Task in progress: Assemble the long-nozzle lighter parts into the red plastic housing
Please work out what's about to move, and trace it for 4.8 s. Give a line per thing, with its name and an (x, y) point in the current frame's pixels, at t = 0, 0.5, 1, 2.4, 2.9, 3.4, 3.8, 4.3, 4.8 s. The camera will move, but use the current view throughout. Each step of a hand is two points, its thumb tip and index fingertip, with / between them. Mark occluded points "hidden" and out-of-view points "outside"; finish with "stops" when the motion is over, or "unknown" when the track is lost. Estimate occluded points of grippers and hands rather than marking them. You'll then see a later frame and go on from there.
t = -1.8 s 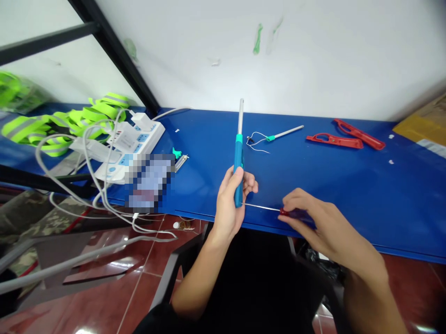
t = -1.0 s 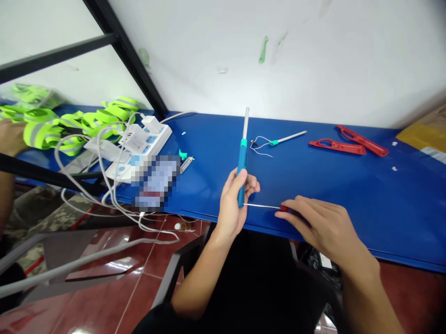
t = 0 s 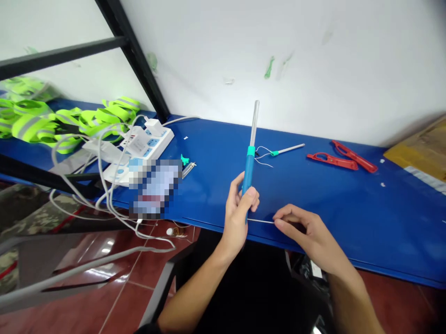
blue long-nozzle lighter: (249, 163) (274, 159) (348, 179) (341, 182) hidden hidden hidden hidden hidden
small screwdriver with red and clear handle: (274, 223) (310, 188) (322, 204) stops
metal nozzle with green collar and wires: (279, 152) (279, 152) (279, 152) (279, 152) (279, 152) (279, 152) (279, 152) (277, 158) (275, 162)
left hand: (255, 184)/(250, 175) (273, 196)/(274, 179) (292, 217)/(296, 188) (275, 198)/(283, 194) (280, 200)/(283, 188) (284, 195)/(289, 185) (261, 134)/(260, 135) (257, 156)/(256, 159) (249, 166)/(252, 162)
right hand: (276, 221)/(277, 226) (305, 200)/(305, 178) (340, 193)/(325, 187) (342, 200)/(333, 198) unknown

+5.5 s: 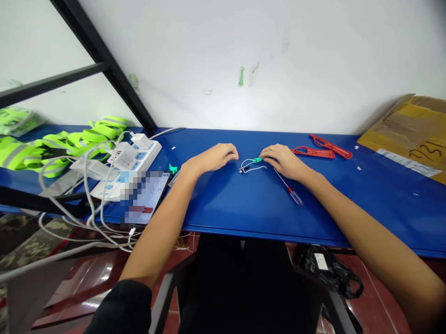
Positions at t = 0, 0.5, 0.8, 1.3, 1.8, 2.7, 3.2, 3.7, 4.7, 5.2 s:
metal nozzle with green collar and wires: (258, 161) (260, 152) (247, 117) (234, 114) (237, 125) (240, 126) (239, 129) stops
left hand: (234, 155)/(237, 161) (257, 157)/(260, 161) (245, 132)/(249, 129) (245, 123)/(243, 119) (251, 128)/(247, 125) (253, 131)/(249, 128) (244, 124)/(249, 128) (243, 123)/(250, 129) (237, 116)/(248, 127) (230, 121)/(242, 126)
right hand: (263, 158)/(256, 161) (267, 153)/(250, 147) (276, 142)/(276, 118) (254, 155)/(247, 152) (263, 144)/(257, 146) (259, 149)/(250, 144) (262, 144)/(257, 150) (264, 143)/(261, 149) (264, 146)/(263, 153) (260, 153)/(257, 157)

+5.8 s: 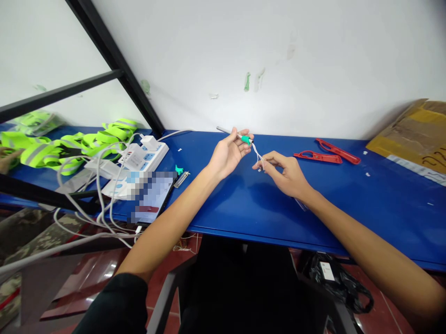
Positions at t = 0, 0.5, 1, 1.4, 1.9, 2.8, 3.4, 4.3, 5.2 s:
metal nozzle with green collar and wires: (243, 138) (244, 137) (244, 138) (252, 144) (243, 148) (216, 182) (214, 184) (211, 188) (211, 189)
left hand: (236, 127)/(248, 132) (242, 125)/(253, 131) (242, 123)/(254, 132) (255, 128)/(265, 139) (242, 140)/(250, 143) (249, 189)/(252, 181) (242, 187)/(247, 181) (249, 187)/(246, 189) (237, 191)/(244, 189)
right hand: (261, 163)/(258, 166) (263, 157)/(260, 165) (262, 160)/(261, 169) (261, 160)/(260, 165) (261, 161)/(254, 154) (259, 180)/(249, 175) (257, 185)/(250, 185) (256, 190)/(250, 192) (257, 190)/(258, 191)

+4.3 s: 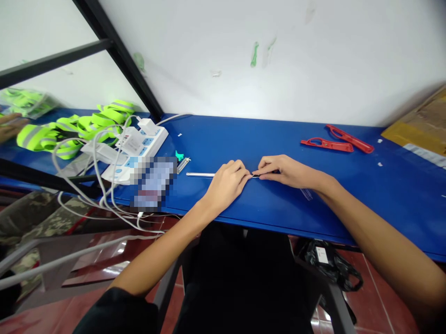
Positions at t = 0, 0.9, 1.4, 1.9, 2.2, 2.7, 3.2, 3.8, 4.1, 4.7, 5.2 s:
metal nozzle with green collar and wires: (213, 175) (212, 176) (214, 176) (219, 169) (221, 169) (228, 168) (229, 167) (236, 174) (236, 177) (242, 188) (235, 192)
red plastic housing half: (328, 145) (328, 145) (328, 145) (328, 144) (315, 147) stops
red plastic housing half: (351, 139) (351, 139) (351, 139) (351, 139) (348, 135) (285, 166) (262, 193) (262, 199) (262, 199) (255, 200) (253, 202)
left hand: (252, 175)/(248, 177) (240, 178)/(247, 177) (238, 183)/(247, 179) (251, 169)/(256, 160) (250, 183)/(255, 171) (210, 166)/(211, 157) (219, 168)/(220, 160) (236, 179)/(241, 170) (237, 180)/(245, 174) (235, 192)/(242, 185) (241, 199)/(246, 192)
right hand: (259, 178)/(252, 180) (261, 178)/(261, 179) (260, 182)/(259, 182) (321, 146)/(328, 143) (330, 135)/(337, 133) (294, 173)/(291, 158) (271, 199)/(267, 187) (271, 204)/(264, 193) (279, 192)/(273, 176) (254, 192)/(249, 190) (249, 196)/(242, 193)

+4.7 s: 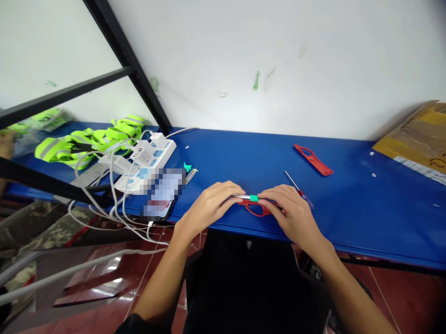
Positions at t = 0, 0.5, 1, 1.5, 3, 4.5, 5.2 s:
metal nozzle with green collar and wires: (249, 198) (243, 201) (239, 199) (236, 202) (238, 192) (254, 197) (255, 198)
red plastic housing half: (261, 209) (259, 210) (255, 208) (266, 205) (263, 200) (265, 204) (265, 205)
left hand: (243, 201)/(249, 194) (249, 208)/(253, 201) (228, 203)/(238, 196) (230, 204)/(232, 202) (239, 192)/(242, 192) (253, 198)/(250, 197) (258, 199)/(254, 198)
right hand: (261, 201)/(256, 199) (256, 205)/(249, 202) (253, 205)/(250, 202) (274, 221)/(269, 209) (272, 204)/(270, 201) (269, 206)/(266, 200) (268, 200)/(269, 204)

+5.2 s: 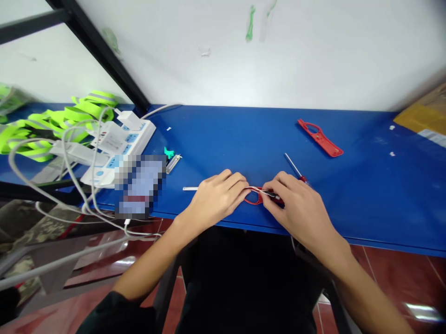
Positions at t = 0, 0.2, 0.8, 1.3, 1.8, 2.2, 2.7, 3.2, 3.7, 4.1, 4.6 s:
metal nozzle with green collar and wires: (248, 188) (247, 187) (247, 187) (246, 186) (244, 186) (240, 186) (239, 188) (237, 189) (231, 189) stops
left hand: (251, 190)/(247, 187) (249, 189)/(248, 187) (248, 189)/(247, 187) (244, 187)/(247, 187) (243, 188)/(247, 187) (242, 186)/(246, 186) (239, 192)/(245, 190) (235, 198)/(241, 190) (229, 191)/(233, 189) (231, 189)/(235, 188) (234, 190)/(236, 194)
right hand: (264, 191)/(265, 195) (262, 190)/(265, 193) (260, 187)/(263, 192) (259, 186)/(262, 191) (258, 184)/(257, 185) (256, 194)/(255, 190) (260, 196)/(251, 188) (269, 203)/(252, 188) (272, 203)/(252, 189) stops

